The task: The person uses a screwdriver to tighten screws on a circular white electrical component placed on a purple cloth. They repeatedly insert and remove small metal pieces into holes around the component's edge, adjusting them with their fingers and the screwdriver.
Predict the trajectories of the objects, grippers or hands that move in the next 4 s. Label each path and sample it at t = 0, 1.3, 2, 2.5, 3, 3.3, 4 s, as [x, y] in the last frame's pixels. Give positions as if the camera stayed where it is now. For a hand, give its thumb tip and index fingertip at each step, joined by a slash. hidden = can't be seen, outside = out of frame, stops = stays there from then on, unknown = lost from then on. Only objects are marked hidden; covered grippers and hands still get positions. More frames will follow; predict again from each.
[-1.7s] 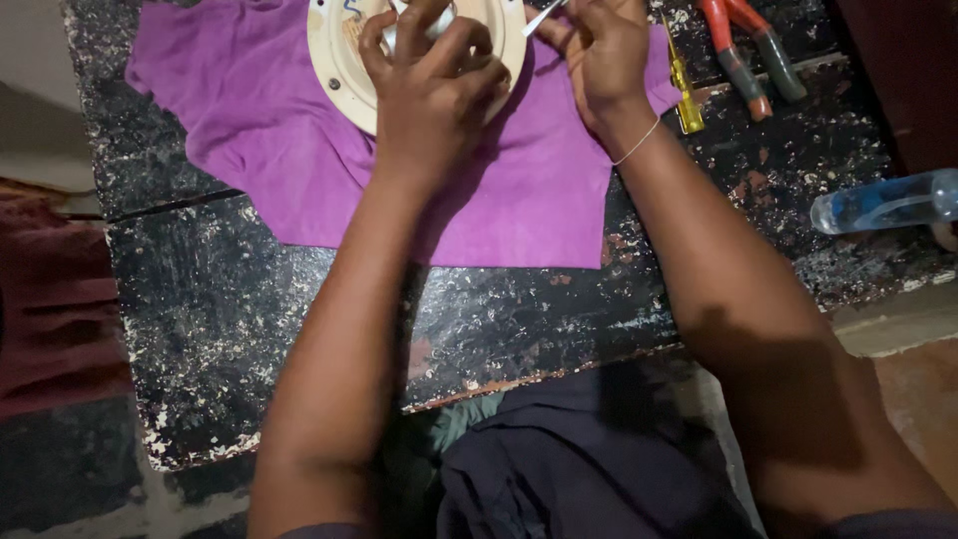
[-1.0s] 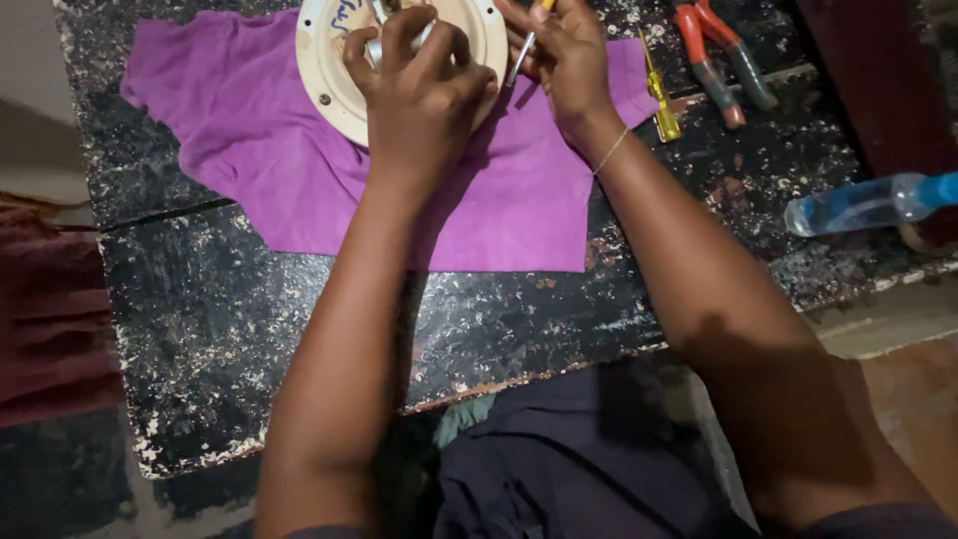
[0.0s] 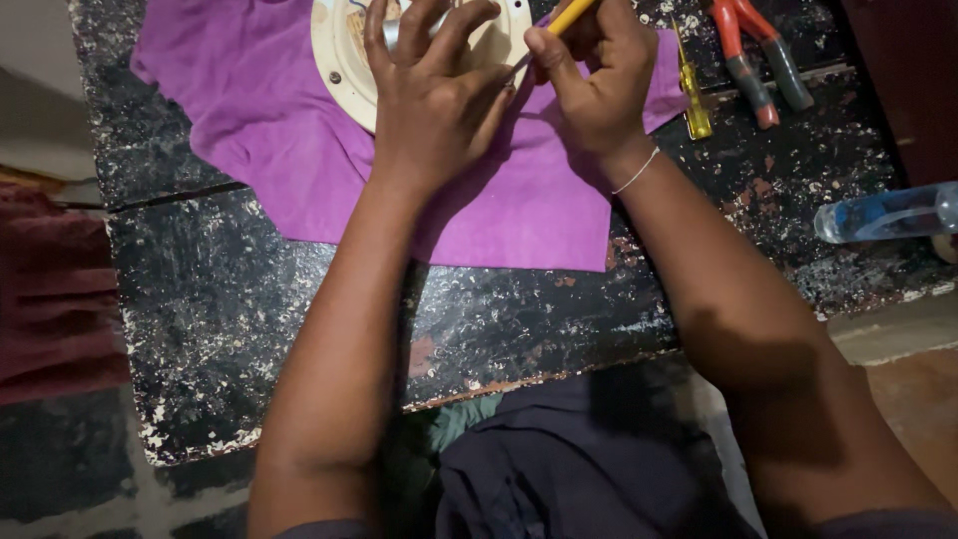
green-handled screwdriver with yellow shaft: [572, 13] [585, 19] [571, 19] [559, 24] [546, 22] [543, 25] [558, 23]
left hand: [503, 96]/[503, 82] [505, 92]/[499, 82] [508, 93]/[500, 74] [506, 81]/[502, 47] [509, 102]/[505, 75] stops
right hand: [534, 34]/[556, 32] [532, 33]/[554, 35] [521, 39]/[539, 35] [528, 51]/[516, 30] [501, 44]/[521, 35] [495, 56]/[520, 39] [513, 46]/[533, 39]

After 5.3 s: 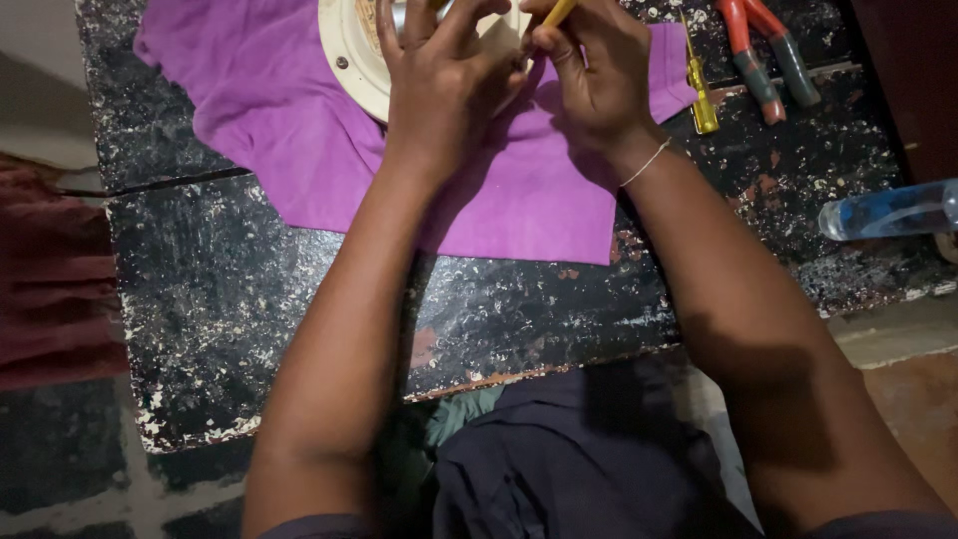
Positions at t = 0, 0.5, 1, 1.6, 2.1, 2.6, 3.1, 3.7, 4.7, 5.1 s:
green-handled screwdriver with yellow shaft: [560, 10] [566, 9] [560, 8] [546, 11] [561, 9] [557, 2] outside outside [571, 3] [583, 1]
left hand: [519, 82]/[519, 53] [513, 87]/[510, 69] [515, 86]/[511, 70] [512, 83]/[510, 65] [515, 84]/[509, 66] [518, 92]/[513, 70] [526, 87]/[509, 79] [522, 92]/[512, 70] [523, 81]/[521, 63] [518, 87]/[513, 69]
right hand: [535, 24]/[528, 4] [544, 19]/[539, 12] [535, 17]/[539, 15] [523, 31]/[524, 22] [524, 34]/[528, 15] [519, 27]/[545, 14] [537, 4]/[550, 9] [532, 23]/[526, 16] [534, 32]/[538, 23] [548, 18]/[542, 6]

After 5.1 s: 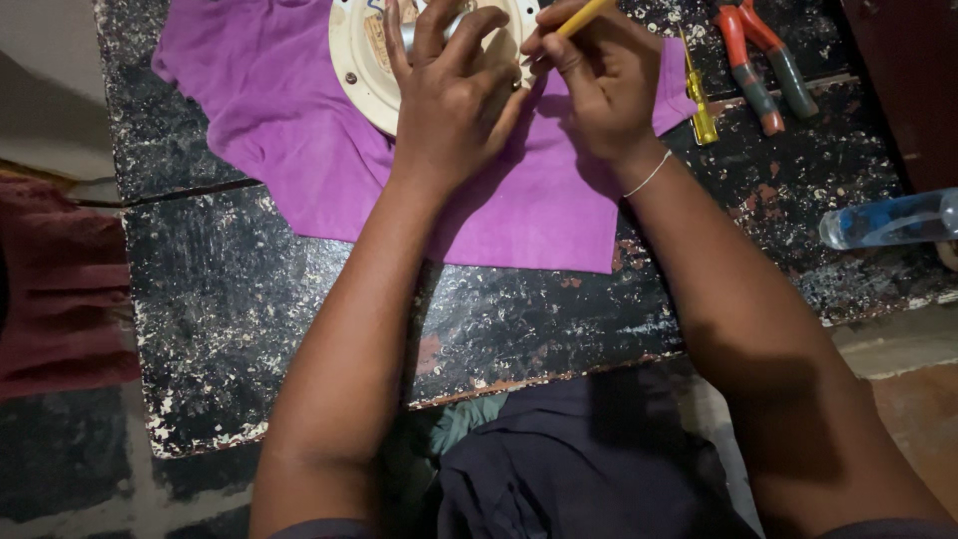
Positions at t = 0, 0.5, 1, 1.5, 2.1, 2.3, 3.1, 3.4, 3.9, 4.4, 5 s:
green-handled screwdriver with yellow shaft: [584, 15] [575, 18] [573, 19] [569, 22] [563, 18] [563, 17] [576, 14] [601, 8] [589, 7] [592, 26] [581, 28]
left hand: [521, 97]/[517, 80] [521, 96]/[500, 77] [518, 97]/[506, 77] [527, 91]/[504, 79] [526, 100]/[516, 73] [526, 99]/[524, 69] [527, 104]/[525, 72] [523, 103]/[509, 80] [504, 90]/[516, 57] [523, 95]/[503, 80] [513, 84]/[501, 31]
right hand: [550, 31]/[544, 20] [541, 48]/[528, 19] [542, 47]/[530, 14] [537, 41]/[538, 42] [532, 38]/[539, 31] [536, 37]/[541, 30] [534, 30]/[554, 30] [568, 5]/[583, 16] [575, 2]/[580, 1] outside/[604, 16] outside

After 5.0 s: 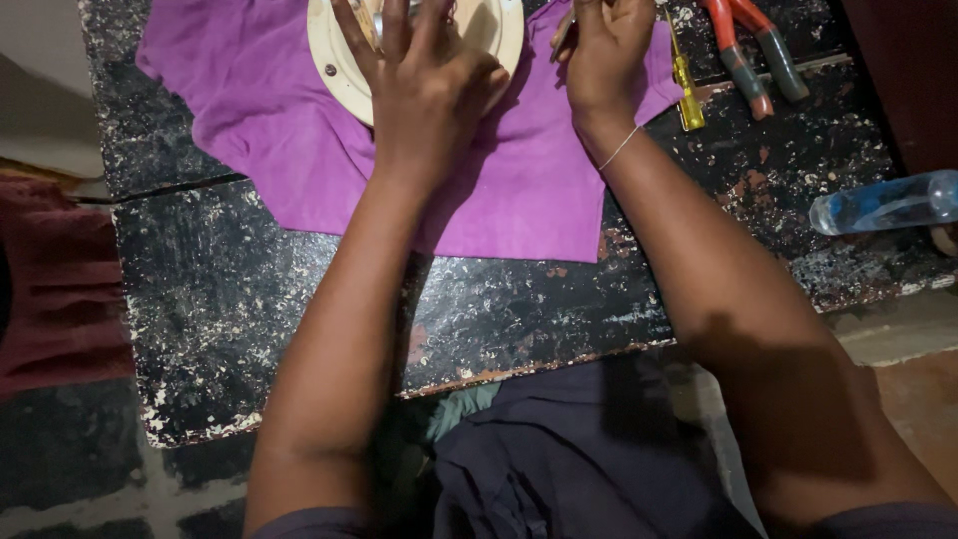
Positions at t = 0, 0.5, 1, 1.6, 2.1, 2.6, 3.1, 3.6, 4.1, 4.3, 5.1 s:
green-handled screwdriver with yellow shaft: [567, 21] [564, 24] [564, 26] [560, 30] [558, 30] [557, 34] [555, 31] [554, 33] [553, 35] [553, 37] [592, 29]
left hand: [498, 79]/[483, 26] [497, 77]/[486, 73] [506, 86]/[494, 76] [500, 78]/[473, 27] [497, 84]/[484, 74] [488, 86]/[497, 74] [502, 95]/[498, 75] [488, 84]/[486, 35] [506, 95]/[483, 41] [498, 86]/[486, 32] [481, 88]/[489, 47]
right hand: outside outside outside outside outside outside outside outside outside [565, 0]/outside [574, 37]/[597, 22]

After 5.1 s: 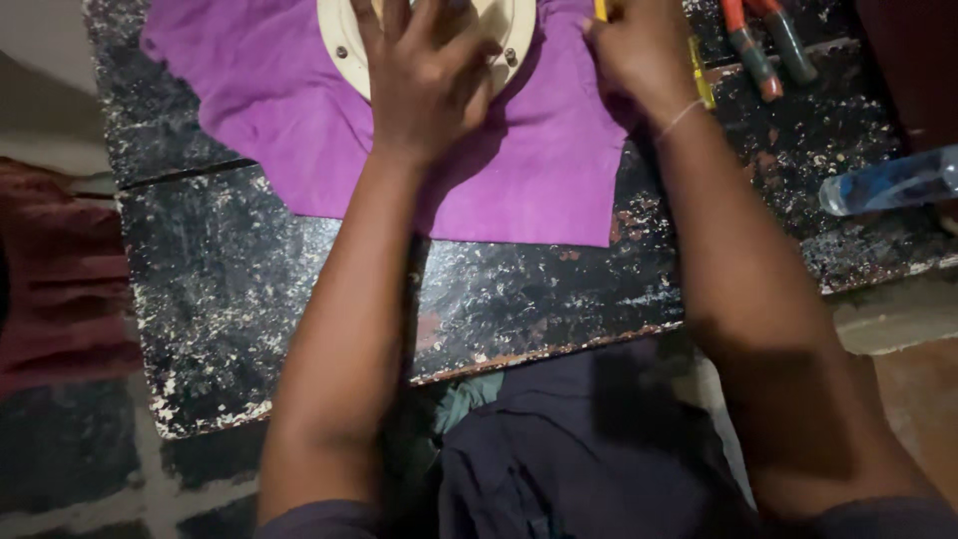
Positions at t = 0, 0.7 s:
round white fan motor housing: [427, 21] [433, 51]
green-handled screwdriver with yellow shaft: [600, 10] [570, 15]
small metal screw: [510, 57] [506, 83]
left hand: [489, 68]/[499, 25] [370, 15]/[362, 23]
right hand: [582, 19]/[605, 4] [521, 104]/[512, 85]

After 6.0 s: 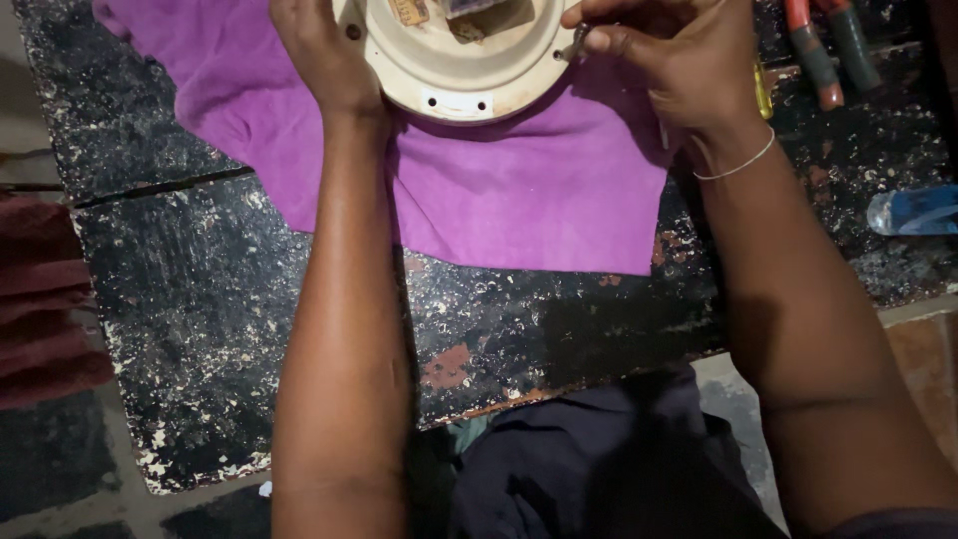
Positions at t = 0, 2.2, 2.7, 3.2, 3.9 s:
round white fan motor housing: [461, 30] outside outside outside outside
small metal screw: [578, 39] hidden hidden [630, 11] [597, 25]

